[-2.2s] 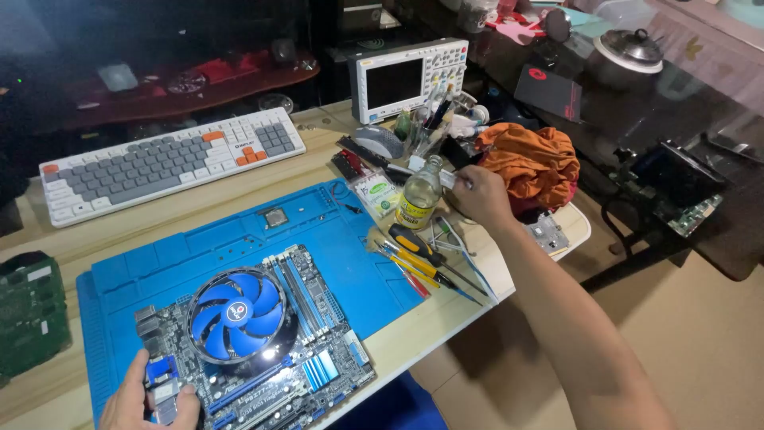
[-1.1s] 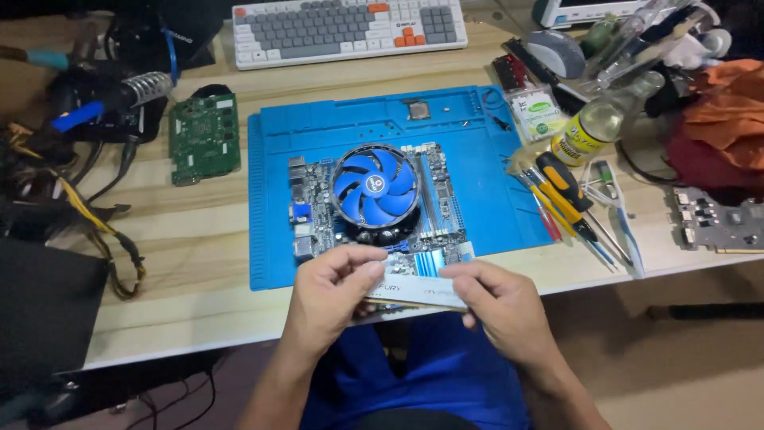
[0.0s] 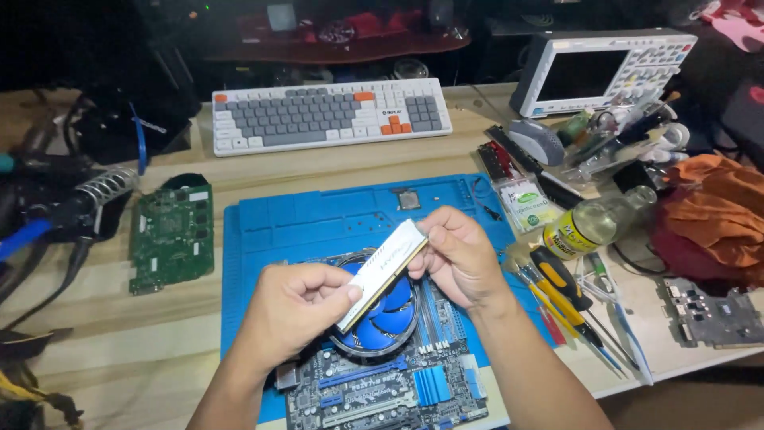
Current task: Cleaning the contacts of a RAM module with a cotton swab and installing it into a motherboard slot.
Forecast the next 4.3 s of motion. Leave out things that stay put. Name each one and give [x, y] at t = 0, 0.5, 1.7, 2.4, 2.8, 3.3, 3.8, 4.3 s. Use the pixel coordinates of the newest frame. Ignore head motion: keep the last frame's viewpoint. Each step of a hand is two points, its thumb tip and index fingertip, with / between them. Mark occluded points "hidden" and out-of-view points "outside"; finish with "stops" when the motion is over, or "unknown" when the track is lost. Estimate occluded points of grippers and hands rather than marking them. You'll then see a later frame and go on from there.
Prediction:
left hand: [356, 292]/[362, 291] [352, 291]/[356, 288] [348, 291]/[357, 281] [356, 288]/[360, 283] [354, 285]/[357, 279] [355, 292]/[357, 278] [363, 294]/[365, 274] [386, 301]/[392, 254]
right hand: [432, 232]/[421, 231] [433, 237]/[430, 247] [435, 238]/[424, 239] [433, 229]/[421, 233] [432, 231]/[422, 236] [423, 232]/[420, 233] [417, 235]/[409, 232] [418, 239]/[410, 250]

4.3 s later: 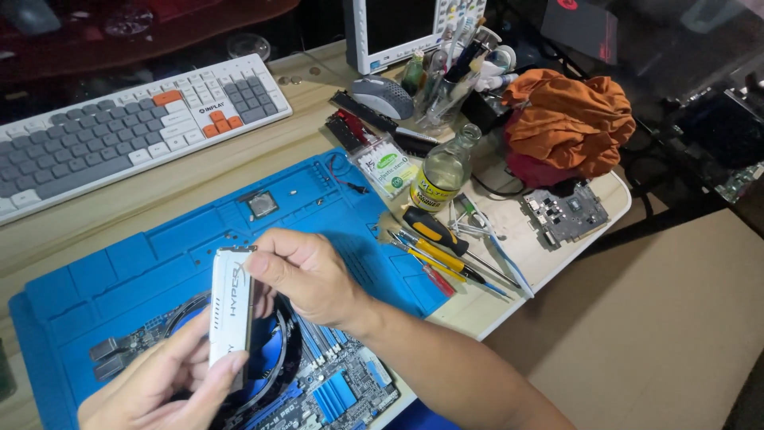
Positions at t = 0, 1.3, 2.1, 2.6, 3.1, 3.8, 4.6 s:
white RAM module: [232, 315] [110, 283] [111, 286] [118, 294] stops
plastic packet of cotton swabs: [388, 168] hidden hidden [288, 274] [354, 409] outside outside
left hand: [233, 350]/[221, 295] [108, 308]/[76, 277] [94, 295]/[76, 283] [244, 337]/[187, 234] [361, 396]/[348, 355] outside/[370, 416] outside/[413, 429]
right hand: [251, 264]/[249, 278] [366, 167]/[363, 150] [349, 158]/[343, 144] [347, 262]/[359, 245] [421, 378]/[405, 370] [450, 421]/[424, 425] outside

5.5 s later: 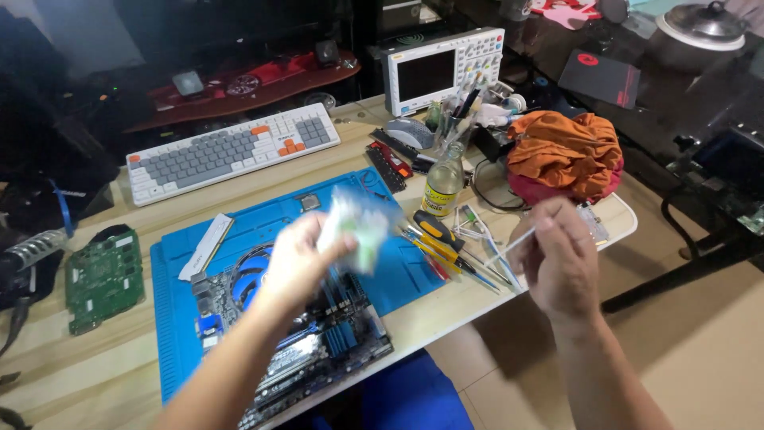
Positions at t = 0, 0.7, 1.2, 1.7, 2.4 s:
plastic packet of cotton swabs: [358, 227] [413, 148] [411, 168] stops
white cotton swab: [511, 247] [492, 273] [501, 168] [504, 165] [498, 193]
glass bottle with yellow label: [444, 183] [444, 183] [450, 180] [459, 186] [469, 193]
left hand: [358, 243]/[342, 237] [417, 168]/[403, 167] [467, 217]/[432, 162] [469, 214]/[453, 170] [453, 205]/[462, 168]
right hand: [539, 218]/[531, 226] [505, 279]/[497, 273] [523, 159]/[521, 163] [523, 158]/[520, 167] [511, 192]/[520, 197]

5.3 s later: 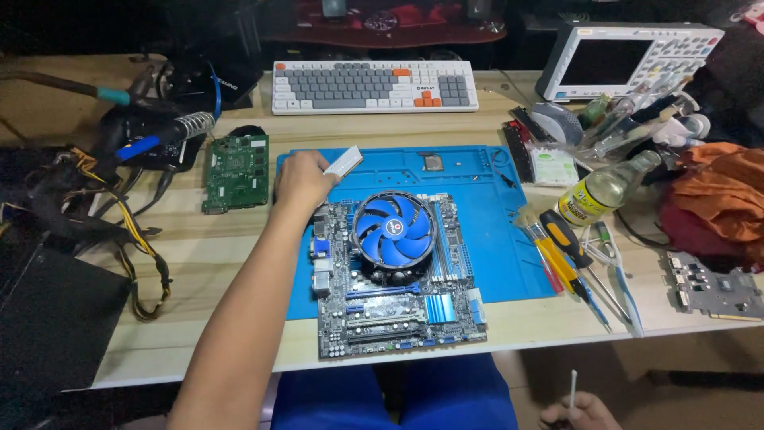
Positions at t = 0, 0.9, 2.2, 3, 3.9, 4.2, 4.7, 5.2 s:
white RAM module: [332, 172] [432, 131] [447, 105] [450, 106] [447, 99] [447, 104] stops
white cotton swab: [573, 392] [499, 182] [502, 127] [494, 125] [477, 130] [486, 128] stops
left hand: [337, 178]/[328, 170] [423, 144]/[424, 137] [433, 137]/[444, 121] [436, 137]/[447, 119] [436, 130]/[448, 110] [436, 133]/[446, 116] [435, 136]/[441, 121] [433, 139]/[439, 124]
right hand: [570, 411]/[560, 403] [516, 184]/[506, 200] [504, 129]/[506, 122] [501, 129]/[501, 123] [491, 132]/[484, 133] [498, 133]/[493, 133] [503, 124]/[497, 128] [497, 126]/[492, 127]

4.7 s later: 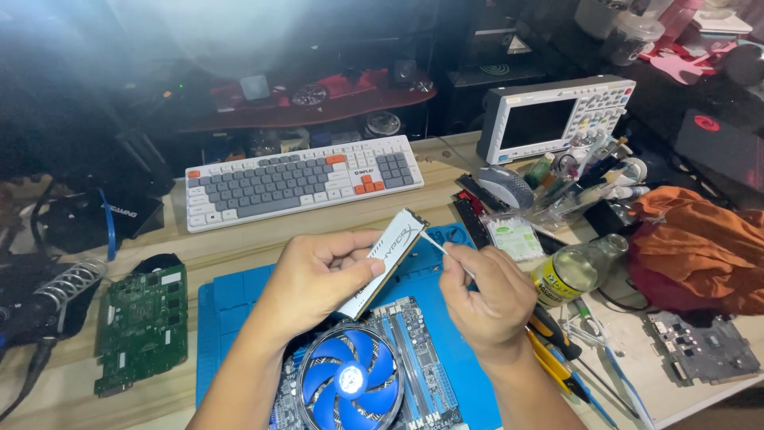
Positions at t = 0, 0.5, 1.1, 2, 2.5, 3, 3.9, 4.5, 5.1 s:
white RAM module: [381, 264] [381, 263] [376, 258] [368, 251] [360, 245] [351, 238] [328, 215] [359, 285] [353, 328]
white cotton swab: [441, 248] [436, 250] [411, 263] [388, 280] [369, 301] [368, 301] [416, 262] [432, 266] [440, 267]
left hand: [376, 266]/[381, 239] [375, 269]/[380, 242] [373, 260]/[387, 228] [368, 253]/[374, 220] [362, 246]/[368, 211] [352, 238]/[355, 204] [336, 229]/[348, 216] [364, 279]/[372, 267] [352, 320]/[356, 311]
right hand: [453, 248]/[447, 252] [446, 250]/[441, 252] [427, 265]/[421, 268] [407, 281]/[398, 288] [381, 302]/[383, 306] [389, 306]/[380, 315] [427, 272]/[415, 271] [439, 267]/[434, 261] [447, 268]/[439, 264]

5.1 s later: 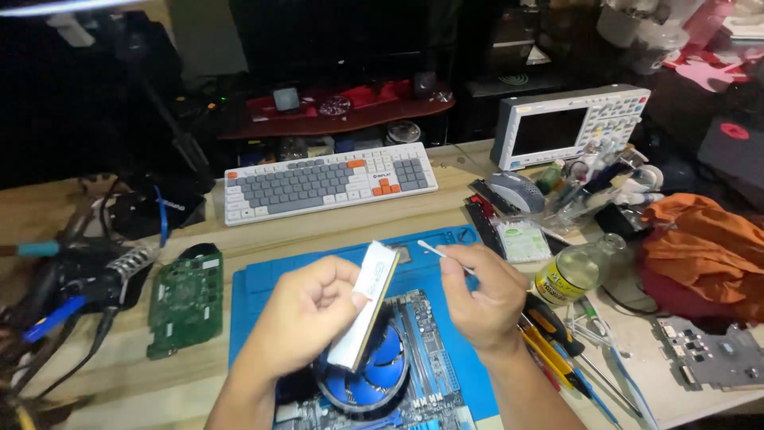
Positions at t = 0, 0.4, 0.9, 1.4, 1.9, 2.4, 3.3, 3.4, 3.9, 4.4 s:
white RAM module: [364, 306] [360, 344] [365, 364] [372, 354] [382, 354] stops
white cotton swab: [441, 253] [427, 316] [420, 329] [429, 323] [437, 340] [420, 369] [446, 324] [448, 323] [436, 342] [404, 397]
left hand: [363, 299]/[367, 292] [360, 338]/[368, 319] [366, 360]/[373, 334] [373, 350]/[378, 327] [384, 349]/[393, 326] [389, 349]/[397, 331] [390, 350]/[397, 337] [394, 350]/[399, 337] [397, 349]/[402, 333] [384, 351]/[390, 329]
right hand: [447, 255]/[440, 251] [446, 320]/[437, 322] [445, 337]/[434, 342] [454, 325]/[440, 335] [456, 342]/[446, 358] [437, 378]/[430, 385] [464, 334]/[458, 343] [467, 331]/[460, 339] [452, 348]/[445, 361] [423, 411]/[415, 416]

